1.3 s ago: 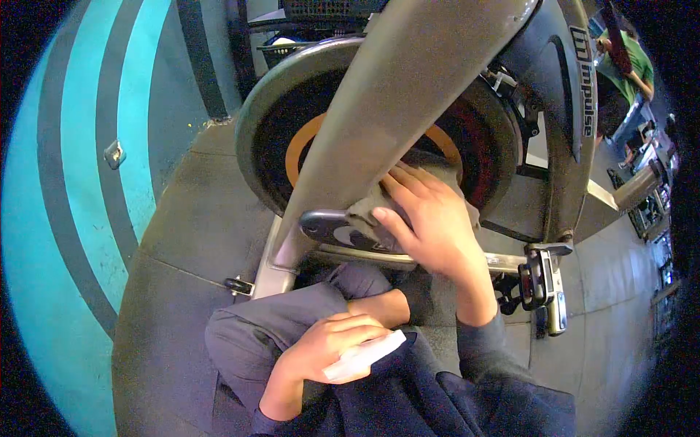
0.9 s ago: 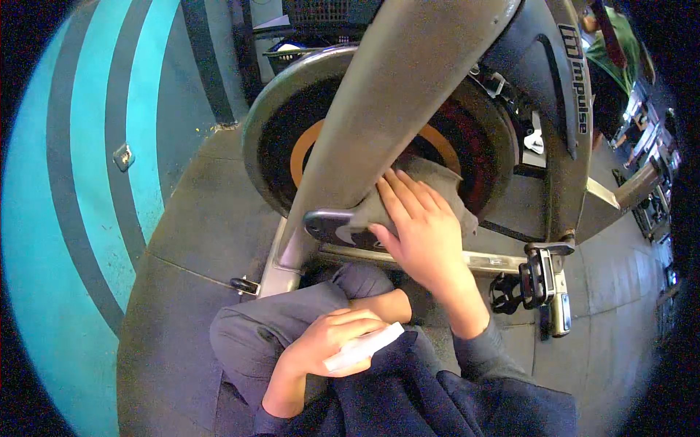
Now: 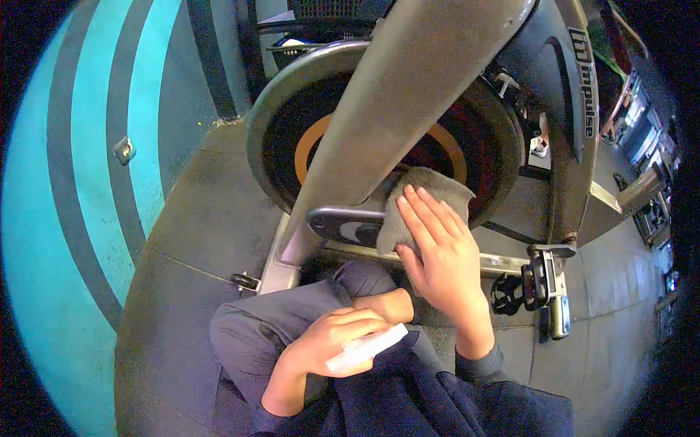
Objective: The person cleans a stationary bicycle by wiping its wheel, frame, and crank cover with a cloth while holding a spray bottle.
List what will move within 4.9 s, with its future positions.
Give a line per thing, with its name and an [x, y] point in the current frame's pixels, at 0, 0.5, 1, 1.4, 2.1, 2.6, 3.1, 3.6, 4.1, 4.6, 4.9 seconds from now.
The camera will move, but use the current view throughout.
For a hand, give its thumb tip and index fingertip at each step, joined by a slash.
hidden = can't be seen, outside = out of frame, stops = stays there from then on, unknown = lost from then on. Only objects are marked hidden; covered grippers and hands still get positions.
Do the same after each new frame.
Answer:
gray cleaning cloth: [423, 210] [424, 200] [420, 205] [425, 206] [428, 206] [422, 197] [417, 198] [412, 215] [372, 224] [361, 224] [433, 222]
left hand: [374, 357]/[388, 331] [373, 360]/[389, 326] [371, 361]/[388, 329] [374, 360]/[388, 334] [374, 364]/[391, 331] [377, 364]/[394, 331] [375, 366]/[394, 333] [373, 371]/[393, 339] [370, 372]/[392, 340] [365, 370]/[384, 340] [371, 372]/[393, 342]
right hand: [402, 248]/[403, 198] [384, 210]/[391, 171] [389, 211]/[393, 169] [399, 241]/[407, 190] [401, 238]/[409, 192] [381, 208]/[386, 172] [380, 208]/[383, 174] [388, 249]/[381, 213] [335, 242]/[322, 216] [331, 247]/[308, 217] [443, 223]/[455, 188]

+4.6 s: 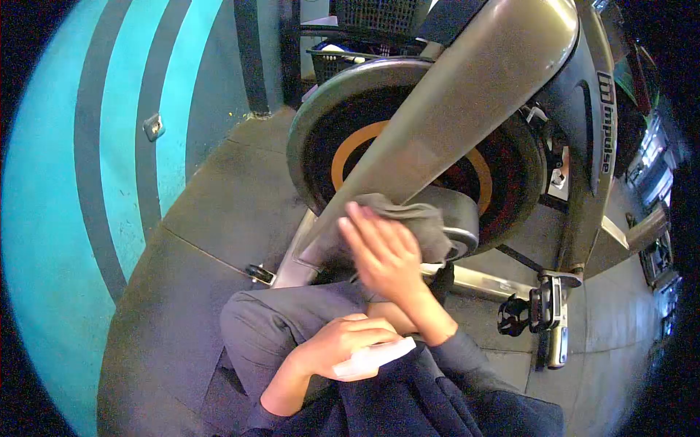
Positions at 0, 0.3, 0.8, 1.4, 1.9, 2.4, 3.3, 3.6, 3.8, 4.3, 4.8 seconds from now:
gray cleaning cloth: [394, 229] [458, 236] [438, 220] [440, 222] [450, 238] [451, 226] [467, 235] [447, 220] [462, 229] [461, 227] [458, 217]
white spray bottle: [373, 358] [383, 362] [386, 359] [389, 358] [388, 361] [388, 362] [391, 360] [393, 355] stops
left hand: [376, 371]/[399, 343] [382, 373]/[408, 345] [389, 369]/[409, 343] [391, 371]/[415, 342] [390, 373]/[412, 346] [389, 374]/[410, 345] [392, 372]/[414, 344] [396, 364]/[413, 338] [396, 366]/[415, 337] stops
right hand: [361, 248]/[345, 216] [467, 239]/[481, 207] [387, 226]/[422, 182] [421, 212]/[431, 180] [440, 258]/[449, 213] [437, 239]/[452, 201] [468, 257]/[477, 218] [445, 219]/[445, 192] [462, 238]/[462, 205] [453, 241]/[460, 205] [423, 224]/[436, 195]

